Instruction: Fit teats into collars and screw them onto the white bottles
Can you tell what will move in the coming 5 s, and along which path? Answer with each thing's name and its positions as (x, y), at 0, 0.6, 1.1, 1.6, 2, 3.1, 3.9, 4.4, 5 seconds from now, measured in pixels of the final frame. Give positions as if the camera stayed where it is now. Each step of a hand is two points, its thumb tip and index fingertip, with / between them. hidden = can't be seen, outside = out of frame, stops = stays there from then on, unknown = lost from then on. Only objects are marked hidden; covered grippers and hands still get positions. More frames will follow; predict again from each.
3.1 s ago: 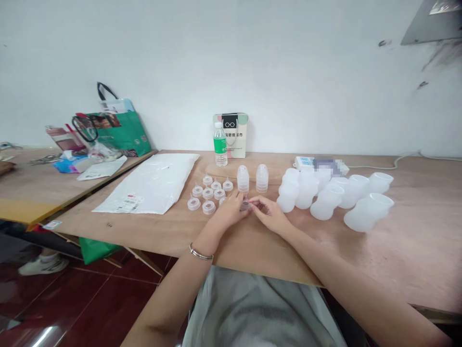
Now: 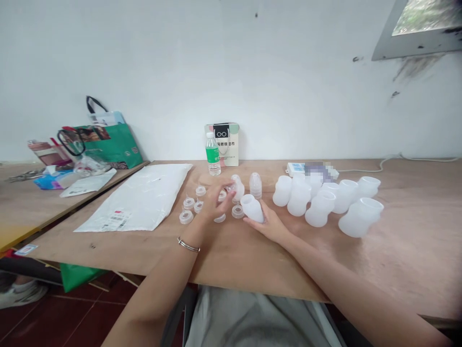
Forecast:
clear collar with teat: (231, 191) (243, 198) (239, 199) (241, 202) (242, 197) (240, 196) (235, 190) (238, 194) (234, 188)
white baby bottle: (253, 209) (254, 212) (252, 212) (256, 220) (255, 215) (257, 212) (257, 200) (261, 202) (255, 195)
left hand: (234, 193)/(236, 184) (244, 199)/(245, 195) (242, 195)/(239, 202) (243, 196)/(245, 201) (246, 201)/(249, 197) (247, 203)/(247, 196) (239, 190)/(238, 191) (248, 204)/(248, 191) (241, 189)/(239, 188)
right hand: (246, 219)/(248, 203) (247, 220)/(248, 204) (248, 220)/(253, 207) (248, 223)/(246, 217) (251, 216)/(249, 207) (251, 213)/(251, 201) (259, 212)/(263, 194) (278, 193)/(258, 204) (261, 203)/(267, 194)

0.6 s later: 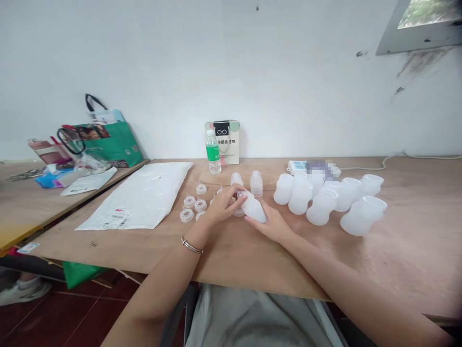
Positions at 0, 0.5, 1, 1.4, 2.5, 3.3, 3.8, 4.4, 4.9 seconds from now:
clear collar with teat: (243, 197) (239, 197) (241, 200) (242, 195) (241, 195) (235, 189) (239, 193) (234, 186) (238, 188)
white baby bottle: (254, 210) (252, 211) (257, 219) (256, 214) (257, 210) (258, 198) (262, 201) (256, 194) (259, 198)
left hand: (244, 197)/(246, 193) (243, 194)/(240, 200) (243, 195)/(246, 200) (246, 199)/(249, 195) (248, 201)/(247, 195) (239, 189)/(238, 190) (248, 202)/(248, 189) (241, 187)/(240, 186) (243, 187)/(242, 194)
right hand: (247, 218)/(248, 202) (249, 218)/(253, 206) (248, 222)/(247, 216) (252, 215)/(250, 206) (252, 212)/(251, 199) (259, 210)/(264, 192) (279, 191)/(259, 203) (262, 202)/(268, 192) (257, 209)/(275, 191)

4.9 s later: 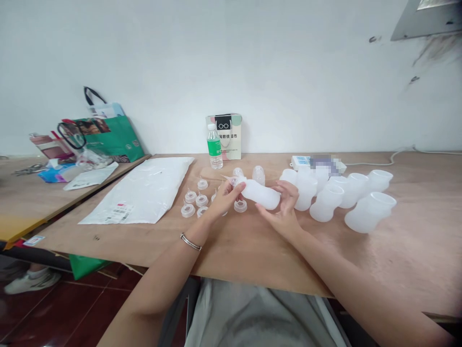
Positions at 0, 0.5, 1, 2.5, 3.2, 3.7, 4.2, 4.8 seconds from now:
clear collar with teat: (240, 183) (241, 188) (238, 182) (254, 171) (252, 174) (246, 179) (243, 183) (245, 183)
left hand: (245, 182)/(243, 189) (254, 195)/(252, 190) (242, 181)/(242, 184) (242, 181)/(240, 165) (226, 167)/(219, 156) (242, 183)/(240, 163) (257, 201)/(237, 165) (257, 200)/(238, 168)
right hand: (259, 205)/(278, 186) (278, 185)/(267, 192) (266, 197)/(272, 186) (276, 186)/(270, 191) (273, 188)/(269, 192) (270, 192)/(267, 195) (260, 203)/(259, 199) (259, 204)/(259, 199)

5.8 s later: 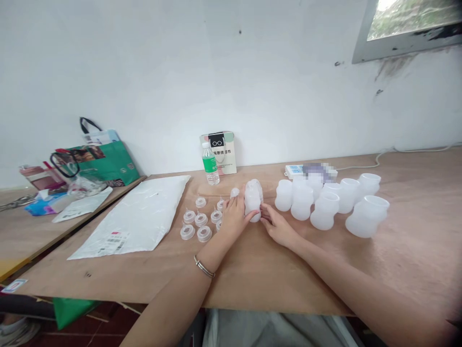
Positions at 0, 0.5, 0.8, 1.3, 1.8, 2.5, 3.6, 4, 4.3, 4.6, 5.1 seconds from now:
clear collar with teat: (241, 222) (241, 222) (241, 222) (241, 222) (239, 217) (240, 218) (243, 205) (241, 207) (249, 198) (242, 204) (253, 204)
white baby bottle: (302, 202) (302, 202) (302, 202) (302, 202) (301, 198) (257, 224) (261, 216) (260, 222) (262, 216) (261, 218) (266, 220)
left hand: (256, 209)/(244, 187) (255, 204)/(242, 187) (229, 191)/(228, 181) (241, 201)/(238, 200) (246, 221)/(241, 211) (246, 224)/(241, 216) (249, 213)/(249, 202) (247, 213)/(248, 191) (240, 203)/(241, 186) (248, 213)/(246, 189) (248, 211)/(246, 189)
right hand: (259, 220)/(254, 205) (261, 216)/(257, 209) (260, 217)/(257, 215) (276, 202)/(274, 193) (288, 196)/(290, 182) (253, 241)/(251, 217) (257, 225)/(256, 211) (256, 230)/(251, 214) (260, 222)/(255, 209) (256, 224)/(252, 212) (262, 229)/(256, 211)

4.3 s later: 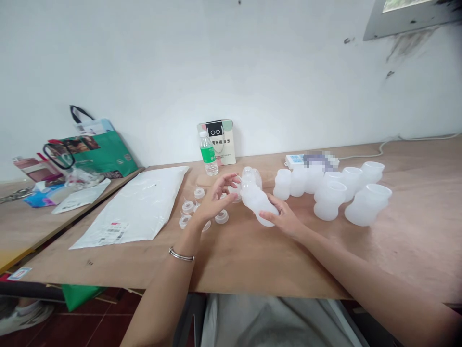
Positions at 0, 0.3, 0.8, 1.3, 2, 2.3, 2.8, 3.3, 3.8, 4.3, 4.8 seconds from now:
clear collar with teat: (246, 187) (239, 193) (251, 193) (239, 200) (231, 190) (230, 191) (230, 194) (232, 195) (246, 203) stops
white baby bottle: (260, 205) (258, 207) (264, 209) (256, 216) (252, 202) (254, 204) (253, 210) (252, 213) (248, 223) stops
clear dome cap: (256, 174) (256, 174) (256, 174) (256, 174) (256, 174) (256, 174) (256, 174) (256, 174) (256, 174) (256, 173) (260, 159)
left hand: (237, 193)/(239, 175) (246, 202)/(243, 178) (245, 201)/(244, 178) (251, 209)/(256, 194) (239, 188)/(239, 198) (237, 186)/(244, 192) (236, 191)/(245, 192) (239, 193)/(248, 195) (257, 212)/(252, 211) stops
right hand: (258, 211)/(253, 199) (254, 214)/(250, 202) (260, 218)/(254, 201) (253, 223)/(246, 208) (253, 220)/(258, 196) (256, 218)/(251, 201) (257, 223)/(248, 209) (256, 226)/(247, 217) (273, 192)/(270, 189) (258, 178)/(251, 166) (262, 161)/(263, 150)

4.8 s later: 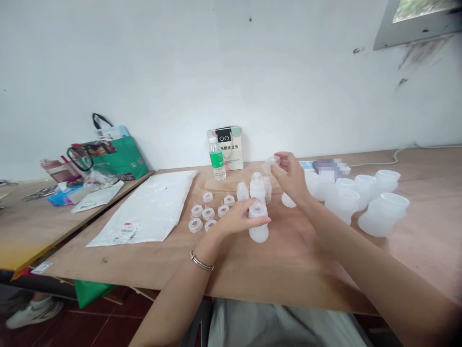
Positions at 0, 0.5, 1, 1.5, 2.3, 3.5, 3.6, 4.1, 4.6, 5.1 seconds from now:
clear collar with teat: (258, 208) (257, 208) (258, 210) (266, 205) (273, 191) (253, 188) (254, 187) (251, 181) (248, 176) (249, 173)
clear collar with teat: (257, 184) (257, 184) (257, 184) (257, 184) (257, 185) (248, 176) (248, 176) (248, 176) (245, 168) (245, 167)
white baby bottle: (258, 194) (258, 194) (258, 194) (258, 194) (258, 197) (248, 185) (248, 185) (248, 185) (244, 177) (243, 176)
white baby bottle: (258, 227) (259, 227) (259, 228) (262, 223) (272, 205) (254, 200) (254, 199) (252, 194) (248, 188) (250, 184)
clear dome cap: (257, 178) (257, 178) (257, 178) (257, 178) (257, 178) (248, 170) (248, 170) (248, 170) (245, 163) (245, 161)
clear dome cap: (271, 165) (260, 197) (258, 205) (267, 200) (273, 184) (254, 182) (254, 181) (251, 175) (248, 170) (249, 167)
stack of clear dome caps: (243, 192) (243, 192) (243, 192) (243, 192) (243, 192) (237, 188) (239, 188) (244, 199) (245, 205) (245, 206)
left hand: (270, 220)/(263, 215) (270, 223)/(264, 217) (272, 231)/(269, 213) (273, 237)/(270, 219) (258, 204)/(253, 212) (241, 196)/(232, 175) (242, 197)/(235, 177) (246, 208)/(238, 200) (250, 215)/(243, 203) (250, 218)/(246, 198)
right hand: (273, 167)/(274, 156) (260, 203)/(256, 193) (257, 212)/(255, 198) (261, 214)/(265, 191) (265, 203)/(274, 190) (256, 212)/(255, 214) (256, 212)/(253, 213) (256, 212)/(250, 207) (248, 204)/(243, 200) (238, 198)/(238, 192)

